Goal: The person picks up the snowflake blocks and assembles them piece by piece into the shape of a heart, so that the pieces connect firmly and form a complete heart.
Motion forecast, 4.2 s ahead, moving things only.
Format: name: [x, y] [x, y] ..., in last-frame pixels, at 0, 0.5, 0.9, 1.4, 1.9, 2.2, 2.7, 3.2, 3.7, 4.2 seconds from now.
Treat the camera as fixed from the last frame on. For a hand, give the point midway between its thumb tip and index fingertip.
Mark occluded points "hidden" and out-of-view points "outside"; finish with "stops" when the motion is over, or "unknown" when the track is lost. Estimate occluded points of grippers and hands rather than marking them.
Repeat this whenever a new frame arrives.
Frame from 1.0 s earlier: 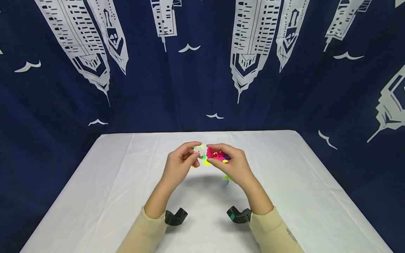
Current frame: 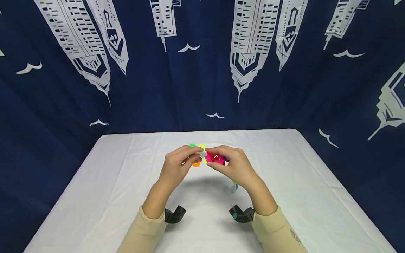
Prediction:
multicolored snowflake block chain: [219, 160] [217, 161] [216, 162] [220, 161] [220, 166] stops
white snowflake block: [202, 155] [202, 155] [203, 158] [204, 153] [204, 152] [207, 152] [212, 149] stops
left hand: [206, 155] [206, 156] [206, 158] [208, 153] [207, 152] [208, 153] [202, 150] [201, 162] [201, 164] [199, 157]
right hand: [212, 158] [209, 159] [209, 161] [210, 160] [212, 151] [212, 152] [216, 149] stops

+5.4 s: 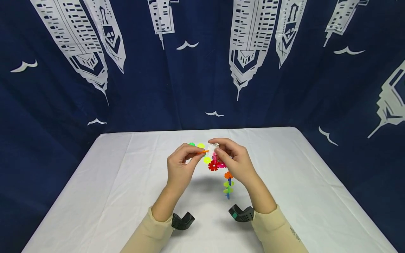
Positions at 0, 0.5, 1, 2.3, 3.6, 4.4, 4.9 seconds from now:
white snowflake block: [213, 148] [215, 147] [214, 148] [212, 150] [221, 151] [225, 148] [222, 149]
orange snowflake block: [204, 152] [206, 151] [204, 153] [202, 156] [209, 152] [216, 149] [212, 150]

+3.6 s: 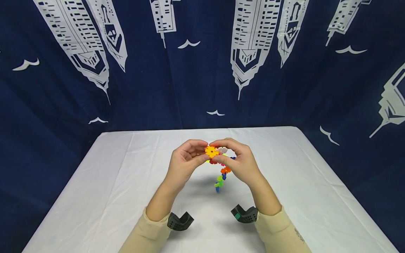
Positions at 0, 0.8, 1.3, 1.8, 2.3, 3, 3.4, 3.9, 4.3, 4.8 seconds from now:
orange snowflake block: [211, 151] [217, 148] [214, 150] [214, 151] [214, 151] [215, 153] [214, 155] [216, 158] [215, 158] [217, 155]
green snowflake block: hidden [204, 154] [203, 153] [196, 151] [199, 143] [203, 151] [203, 154] [205, 157] [206, 156] [207, 153]
left hand: [213, 151] [204, 151] [208, 153] [201, 151] [205, 143] [209, 152] [210, 156] [213, 159] [214, 158] [212, 153]

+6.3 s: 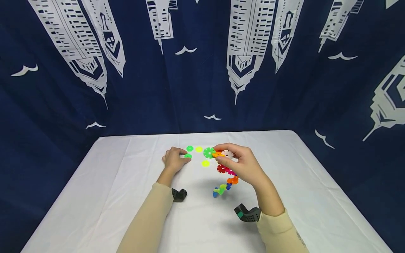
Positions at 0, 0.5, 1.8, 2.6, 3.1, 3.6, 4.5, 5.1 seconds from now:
green snowflake block: [188, 156] [189, 150] [200, 152] [202, 153] [203, 153] [204, 154] [204, 158] [201, 153]
left hand: [193, 156] [194, 150] [206, 151] [206, 152] [207, 152] [210, 155] [211, 158] [209, 154]

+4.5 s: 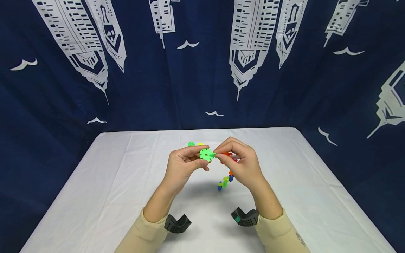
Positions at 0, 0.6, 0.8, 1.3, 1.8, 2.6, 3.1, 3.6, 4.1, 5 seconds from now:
multicolored snowflake block chain: [230, 172] [229, 168] [224, 159] [223, 161] [224, 162] [233, 165] [234, 165] [234, 166] [234, 166] [229, 169]
orange snowflake block: [223, 150] [222, 149] [223, 152] [224, 154] [227, 157] [237, 152] [238, 153] [237, 153] [237, 154] [231, 159]
green snowflake block: [214, 155] [213, 150] [216, 153] [216, 154] [219, 154] [230, 148] [231, 149] [231, 149] [230, 150] [223, 156]
green snowflake block: [206, 155] [204, 150] [206, 151] [207, 151] [211, 153] [222, 145] [222, 145] [222, 146] [221, 147] [214, 155]
yellow snowflake block: [209, 160] [209, 160] [209, 160] [209, 160] [209, 160] [209, 160] [209, 160] [207, 160] [205, 156] [204, 153]
right hand: [220, 156] [220, 150] [217, 151] [215, 154] [214, 155] [225, 147] [226, 147] [226, 147] [224, 149] [217, 156]

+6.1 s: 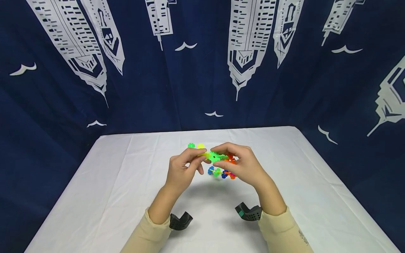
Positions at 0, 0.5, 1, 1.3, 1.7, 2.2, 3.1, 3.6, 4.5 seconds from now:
multicolored snowflake block chain: [228, 169] [229, 170] [228, 171] [229, 171] [230, 171] [230, 174] [229, 176] [237, 175] [239, 175]
orange snowflake block: [232, 160] [233, 160] [232, 160] [232, 160] [234, 160] [234, 163] [241, 165] [245, 166] [245, 168]
green snowflake block: [223, 157] [224, 158] [224, 158] [224, 159] [226, 156] [227, 159] [235, 160] [239, 160] [239, 162]
green snowflake block: [214, 157] [215, 159] [214, 159] [214, 159] [217, 156] [219, 158] [221, 162] [234, 155] [234, 157]
yellow snowflake block: [207, 155] [208, 157] [209, 157] [208, 157] [209, 153] [210, 154] [213, 157] [228, 149] [227, 150]
right hand: [217, 158] [218, 161] [217, 161] [217, 161] [219, 157] [218, 157] [220, 156] [235, 149] [235, 150]

